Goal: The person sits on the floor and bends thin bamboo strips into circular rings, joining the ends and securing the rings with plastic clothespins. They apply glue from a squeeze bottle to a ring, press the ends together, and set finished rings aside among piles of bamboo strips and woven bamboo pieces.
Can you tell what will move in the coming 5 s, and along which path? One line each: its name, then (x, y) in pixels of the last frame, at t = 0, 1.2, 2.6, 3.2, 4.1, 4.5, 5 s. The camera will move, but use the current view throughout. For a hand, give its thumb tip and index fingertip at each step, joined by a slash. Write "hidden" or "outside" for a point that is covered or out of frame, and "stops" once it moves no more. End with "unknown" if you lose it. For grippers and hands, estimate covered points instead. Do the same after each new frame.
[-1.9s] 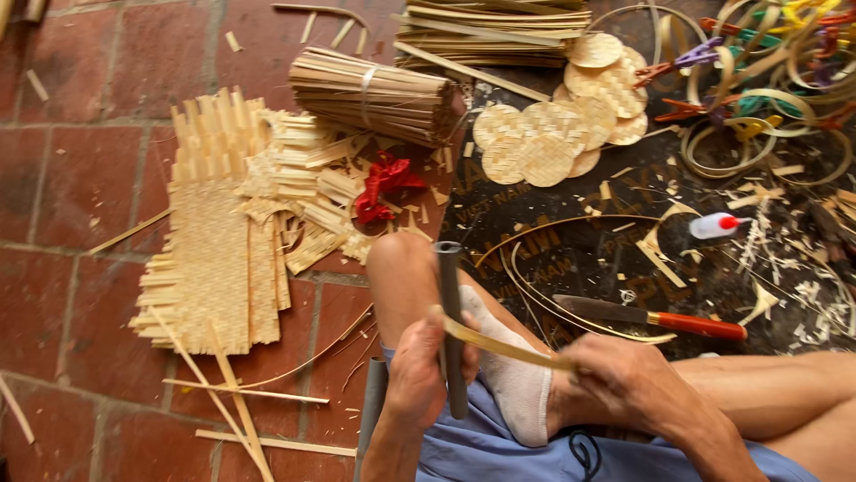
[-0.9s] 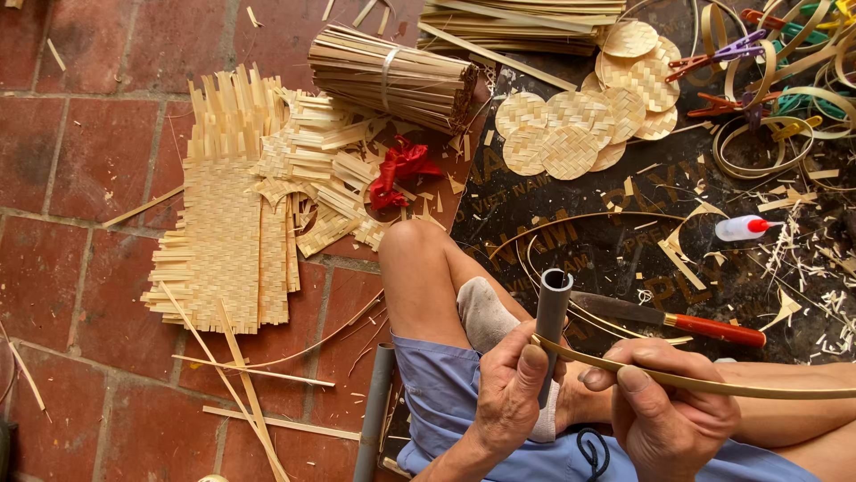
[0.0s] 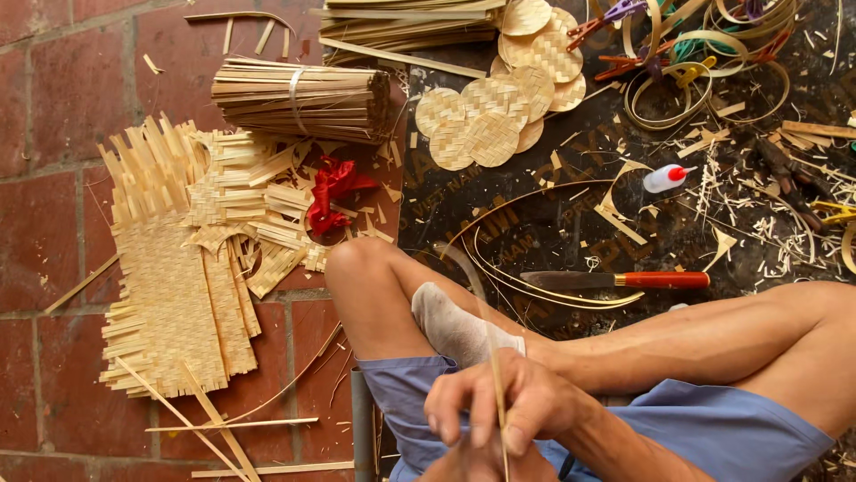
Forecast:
short gray plastic pipe: hidden (413, 332) (485, 338) (490, 450) (404, 335) (409, 293) (490, 326)
curved bamboo strip: (524, 197) (556, 169) (585, 405) (499, 346) (570, 348) (595, 403) (647, 348)
left hand: (461, 400)/(523, 463) (387, 325)/(431, 312) (478, 336)/(519, 333) (492, 408)/(524, 481) (378, 331)/(426, 326) (393, 319)/(417, 291) (474, 325)/(507, 297)
right hand: (518, 441)/(491, 436) (580, 189)/(579, 185) (585, 406)/(576, 371) (528, 392)/(489, 386) (663, 359)/(664, 319) (702, 412)/(689, 412) (568, 336)/(555, 316)

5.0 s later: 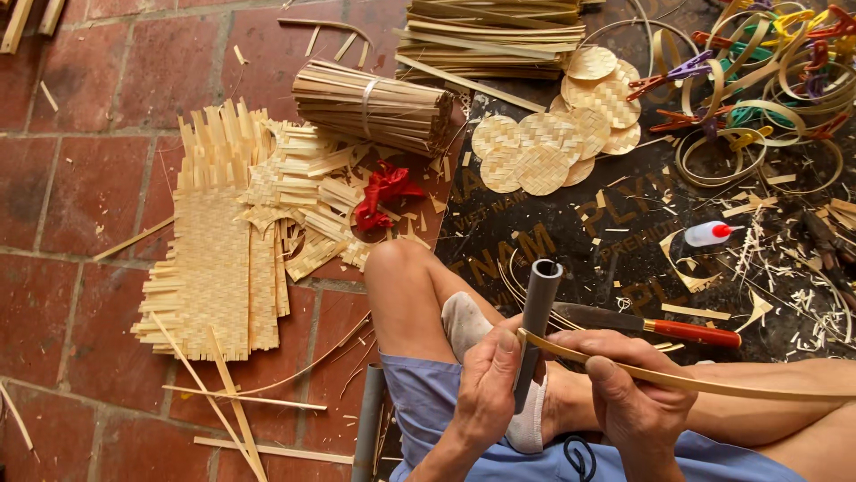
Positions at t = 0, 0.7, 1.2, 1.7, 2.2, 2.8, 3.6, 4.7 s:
short gray plastic pipe: (534, 335) (545, 399) (537, 370) (511, 365) (339, 334) (337, 342) (342, 359) (342, 359)
curved bamboo strip: (682, 383) (614, 398) (626, 358) (699, 440) (559, 292) (562, 304) (546, 365) (628, 391)
left hand: (507, 337)/(540, 318) (519, 377)/(559, 423) (517, 366)/(569, 393) (481, 342)/(541, 352) (329, 332)/(344, 328) (334, 342)/(320, 333) (558, 388)/(560, 376) (519, 374)/(534, 367)
right hand: (598, 364)/(587, 344) (624, 405)/(606, 382) (620, 370)/(604, 357) (660, 422)/(659, 393) (599, 325)/(600, 316) (608, 344)/(608, 335) (625, 369)/(599, 349) (737, 374)/(728, 378)

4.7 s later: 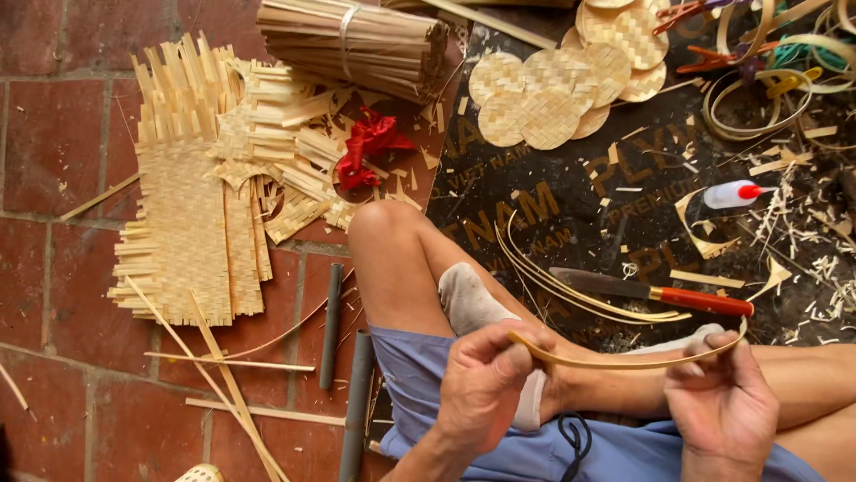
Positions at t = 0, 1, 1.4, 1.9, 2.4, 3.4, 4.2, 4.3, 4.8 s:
curved bamboo strip: (629, 364) (555, 396) (556, 397) (554, 396) (553, 395) (552, 369) (524, 362) (519, 359) (504, 341)
left hand: (514, 351)/(531, 342) (528, 412)/(530, 404) (533, 410)/(536, 405) (534, 413)/(533, 404) (537, 414)/(533, 406) (544, 425)/(545, 394) (526, 408)/(530, 387) (525, 404)/(527, 386) (511, 380)/(513, 356)
right hand: (744, 344)/(734, 349) (565, 417)/(563, 415) (573, 420)/(565, 410) (564, 418)/(566, 415) (565, 417)/(564, 416) (567, 421)/(584, 411) (684, 271)/(687, 278) (727, 229)/(753, 218) (709, 215)/(729, 194)

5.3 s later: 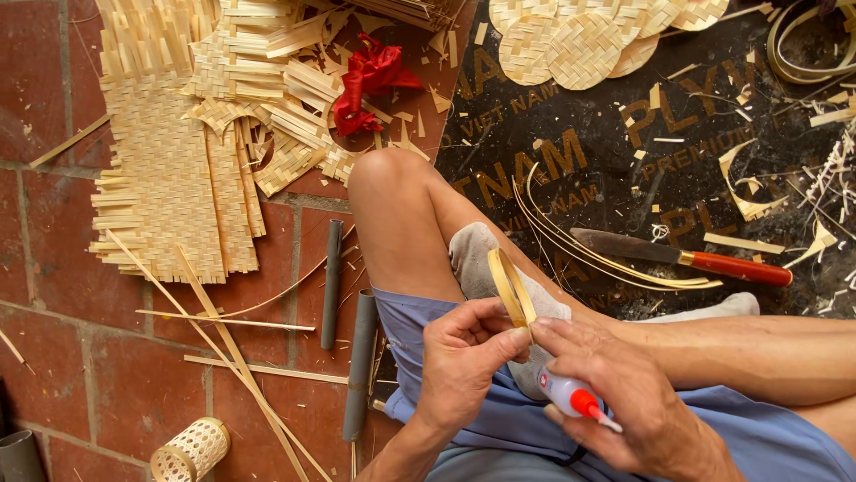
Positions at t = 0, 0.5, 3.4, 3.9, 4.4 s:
curved bamboo strip: (511, 292) (515, 300) hidden hidden (484, 301)
glue bottle with red cap: (568, 394) (625, 354) (705, 142) stops
orange plastic clothespin: hidden hidden outside (835, 152) (794, 237)
orange plastic clothespin: hidden hidden outside outside (805, 133)
right hand: (554, 408)/(554, 361) (605, 382)/(626, 323) outside (828, 171)/(846, 168) (780, 261)/(778, 233)

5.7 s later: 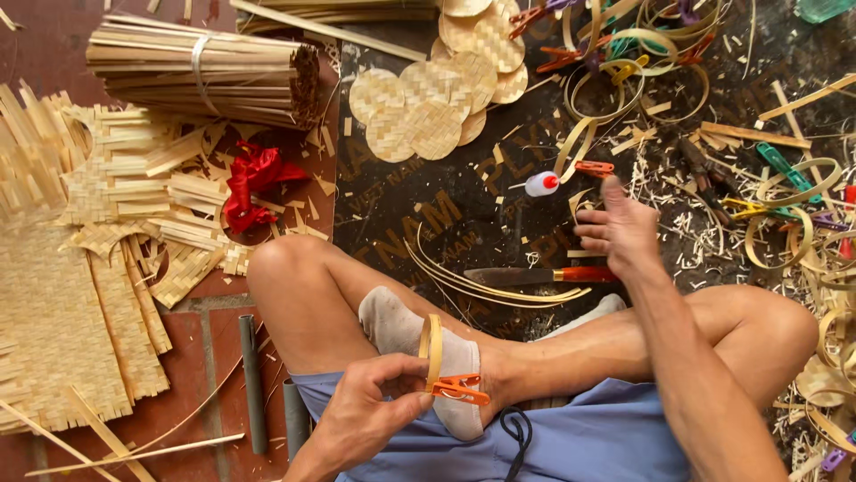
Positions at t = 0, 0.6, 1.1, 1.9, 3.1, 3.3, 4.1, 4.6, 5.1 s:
curved bamboo strip: (431, 353) (433, 354) (428, 364) (458, 345) (527, 336) (536, 327) (810, 150) (771, 154) (788, 140)
orange plastic clothespin: (461, 390) (453, 399) (438, 411) (448, 334) (519, 316) (522, 316) (778, 133) (763, 126) (774, 125)
orange plastic clothespin: (594, 169) (661, 158) (384, 367) (406, 316) (500, 289) (509, 280) (779, 123) (754, 117) (755, 116)
bamboo ring: (578, 147) (578, 147) (578, 147) (578, 147) (578, 147) (578, 147) (578, 147) (578, 147) (636, 140)
left hand: (429, 399)/(436, 374) (426, 399)/(441, 372) (430, 389)/(433, 306) (412, 319)/(432, 268) (460, 321)/(450, 258) (463, 318)/(469, 293) (460, 299)/(475, 283) (463, 299)/(480, 286) (468, 302)/(484, 288)
right hand: (619, 173)/(605, 194) (658, 153)/(671, 153) (429, 346)/(430, 314) (506, 304)/(490, 294) (552, 314)/(541, 291) (567, 309)/(558, 285) (804, 156)/(806, 158) (804, 136)/(807, 148) (609, 158)/(619, 165)

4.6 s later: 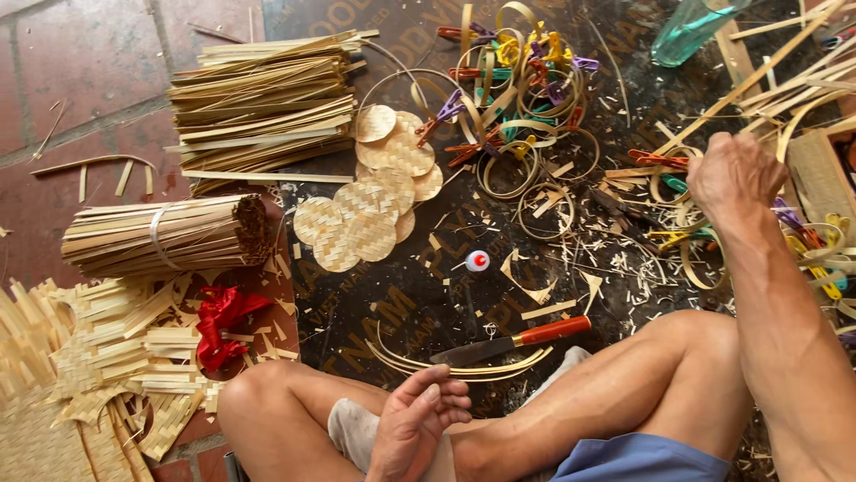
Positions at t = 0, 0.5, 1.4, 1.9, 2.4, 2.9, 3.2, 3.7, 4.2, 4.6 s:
bamboo ring: (546, 212) (545, 212) (449, 403) (429, 458) outside outside (418, 446) (430, 431) (292, 314) (310, 293)
left hand: (431, 388)/(446, 370) (436, 390)/(449, 371) (437, 396)/(444, 372) (399, 429)/(408, 408) (413, 463)/(435, 472) (421, 461)/outside (362, 435)/(391, 438) (412, 393)/(402, 384) (269, 314)/(274, 309) (282, 290)/(282, 285)
right hand: (703, 159)/(711, 168) (542, 216)/(553, 219) (472, 412)/(466, 387) (460, 402)/(453, 387) (450, 437)/(433, 427) (457, 441)/(442, 427) (478, 407)/(463, 415) (472, 393)/(461, 403) (524, 290)/(517, 281) (521, 186)/(520, 184)

